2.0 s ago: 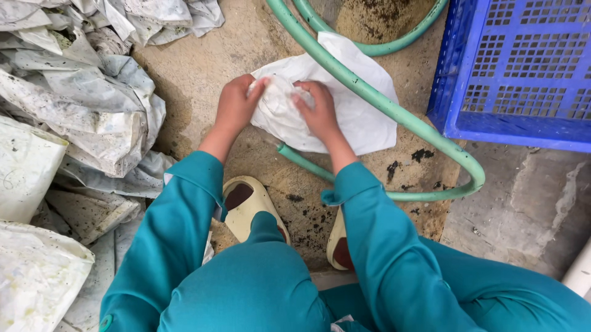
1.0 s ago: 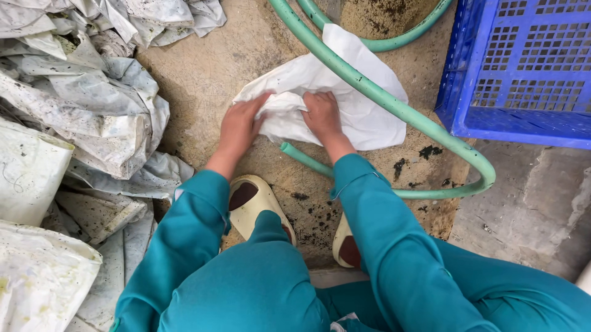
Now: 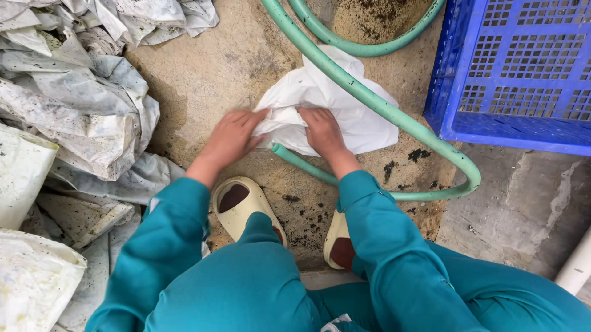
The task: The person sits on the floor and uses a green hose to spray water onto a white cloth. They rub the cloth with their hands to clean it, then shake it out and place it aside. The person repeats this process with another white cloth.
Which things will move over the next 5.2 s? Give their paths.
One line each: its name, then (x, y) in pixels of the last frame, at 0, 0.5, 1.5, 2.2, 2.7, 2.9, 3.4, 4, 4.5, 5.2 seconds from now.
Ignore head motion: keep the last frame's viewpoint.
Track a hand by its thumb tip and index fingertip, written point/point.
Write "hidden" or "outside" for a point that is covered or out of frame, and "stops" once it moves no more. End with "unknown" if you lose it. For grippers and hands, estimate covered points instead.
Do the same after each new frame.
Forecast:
white cloth bag: (325, 101) (326, 104) (305, 105) (305, 120) (222, 83) (217, 69) (283, 87) (274, 95) (265, 88) (269, 94)
green hose: (388, 112) (388, 112) (397, 106) (407, 121) (402, 117) (404, 121) (399, 116) (394, 106) stops
left hand: (260, 136)/(265, 117) (255, 139)/(262, 123) (263, 130)/(277, 114) (242, 118)/(259, 98) (134, 60)/(132, 31) (144, 70)/(133, 43) (261, 136)/(260, 112) (224, 146)/(227, 115) (266, 153)/(258, 128) (244, 115)/(231, 72)
right hand: (304, 122)/(295, 109) (298, 115)/(302, 98) (276, 161)/(281, 149) (285, 152)/(291, 146) (287, 150)/(302, 162) (288, 153)/(296, 167) (279, 156)/(276, 167) (305, 133)/(311, 119) (272, 130)/(272, 118) (239, 128)/(266, 90)

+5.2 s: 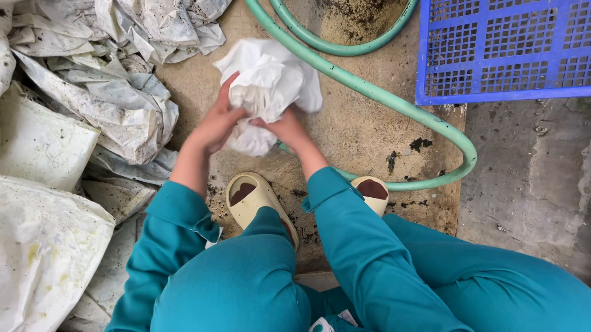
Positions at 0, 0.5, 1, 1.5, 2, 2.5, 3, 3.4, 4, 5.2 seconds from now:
white cloth bag: (268, 90) (265, 90) (239, 86) (275, 89) (251, 97) (257, 103) (280, 99) (263, 91) (254, 85) (245, 85)
left hand: (246, 107)/(235, 75) (241, 120)/(215, 73) (204, 94)/(186, 73) (249, 132)/(234, 83) (213, 84)/(200, 78) (239, 91)/(227, 70) (230, 101)/(211, 65) (212, 99)/(204, 95) (235, 101)/(196, 86) (196, 82)/(204, 84)
right hand: (243, 121)/(266, 91) (272, 105)/(275, 98) (292, 109)/(303, 86) (291, 92)/(298, 69) (298, 90)/(306, 89) (267, 121)/(281, 79) (291, 101)/(291, 94) (312, 100)/(332, 86) (301, 104)/(318, 89) (275, 108)/(306, 75)

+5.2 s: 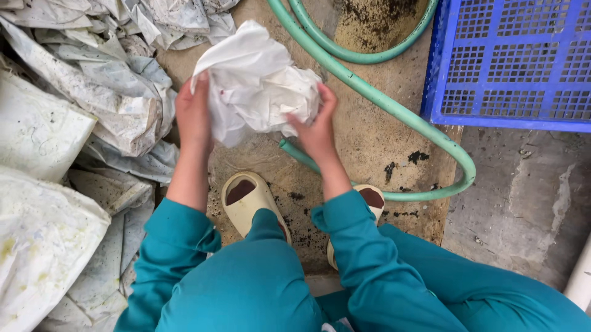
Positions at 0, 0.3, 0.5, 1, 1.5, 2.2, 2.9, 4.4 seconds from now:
white cloth bag: (257, 85) (233, 61) (248, 46) (269, 20) (270, 49) (269, 61) (291, 15) (250, 95)
left hand: (205, 77)/(212, 80) (143, 31)/(141, 36) (139, 24)/(95, 24) (182, 1)/outside outside (147, 36)/(160, 38) (217, 39)/(216, 35) (205, 47)/(158, 42)
right hand: (284, 111)/(319, 82) (326, 63)/(334, 58) (352, 9)/(366, 8) (370, 54)/(378, 8) (399, 66)/(392, 66) (411, 71)/(407, 87) outside (296, 149)/(319, 107)

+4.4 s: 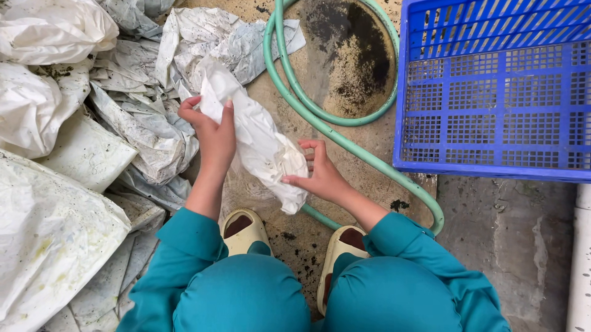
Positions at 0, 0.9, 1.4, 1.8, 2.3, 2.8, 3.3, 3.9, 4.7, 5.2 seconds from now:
white cloth bag: (254, 136) (292, 103) (292, 101) (285, 101) (279, 93) (284, 84) (278, 110) (291, 166) (277, 143) (279, 138)
left hand: (227, 102)/(196, 98) (229, 100)/(213, 91) (185, 95)/(193, 100) (170, 90)/(183, 87) (166, 88)/(176, 93) (201, 109)/(209, 116) (172, 103)/(183, 105) (246, 135)/(223, 125) (183, 86)/(190, 94) (213, 109)/(209, 113)
right hand: (287, 179)/(306, 150) (364, 137)/(360, 137) (406, 129)/(401, 127) (384, 162)/(406, 110) (371, 134)/(381, 136) (401, 120)/(405, 129) (372, 167)/(372, 161) (369, 185)/(370, 176) (381, 166)/(380, 165) (387, 163)/(383, 160)

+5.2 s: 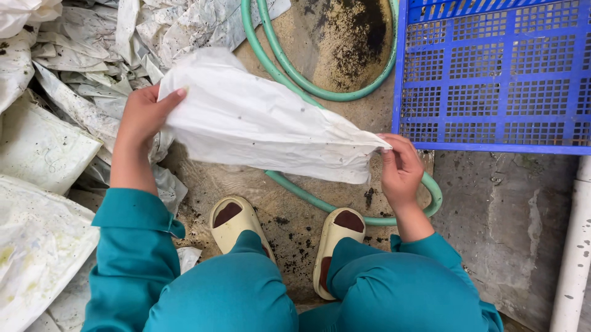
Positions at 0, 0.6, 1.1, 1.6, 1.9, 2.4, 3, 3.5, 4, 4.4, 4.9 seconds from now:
white cloth bag: (263, 120) (262, 127) (251, 125) (204, 78) (220, 106) (225, 96) (225, 98) (235, 111) (240, 111) (251, 103) (248, 107)
green hose: (309, 100) (309, 100) (309, 100) (309, 100) (309, 100) (309, 100) (353, 133) (357, 134) (361, 139) stops
left hand: (184, 88)/(181, 93) (172, 97)/(174, 102) (166, 86)/(164, 78) (4, 27)/outside (216, 148)/(189, 137) (265, 169)/(259, 131) (266, 165)/(272, 150) (280, 187)/(278, 168) (264, 190)/(254, 147) (253, 178)/(243, 129) (255, 174)/(244, 126)
right hand: (385, 143)/(380, 141) (376, 149)/(377, 148) (372, 160)/(371, 157) (329, 182)/(329, 177) (299, 200)/(281, 195) (342, 196)/(341, 191) (287, 195)/(290, 184) (272, 185)/(273, 168) (277, 163)/(270, 156) (265, 163)/(269, 155) (261, 160)/(265, 149)

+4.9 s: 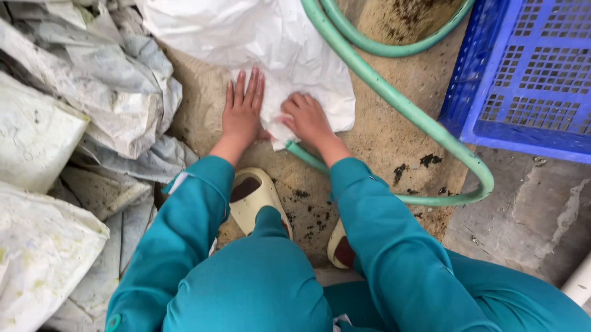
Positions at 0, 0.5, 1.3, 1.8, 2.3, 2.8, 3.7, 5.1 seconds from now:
white cloth bag: (268, 51) (268, 48) (270, 49) (270, 53) (269, 52) (266, 51) (259, 52) (283, 78)
left hand: (272, 137)/(262, 77) (272, 106)/(263, 76) (274, 142)/(263, 80) (272, 145)/(264, 77) (272, 144)/(263, 78) (273, 145)/(264, 82) (286, 143)/(288, 130) (267, 109)/(253, 79)
right hand: (280, 122)/(285, 108) (288, 132)/(292, 114) (290, 126)/(286, 105) (295, 122)/(282, 105) (302, 129)/(297, 108) (286, 98)/(282, 78) (301, 157)/(304, 151) (310, 132)/(318, 107)

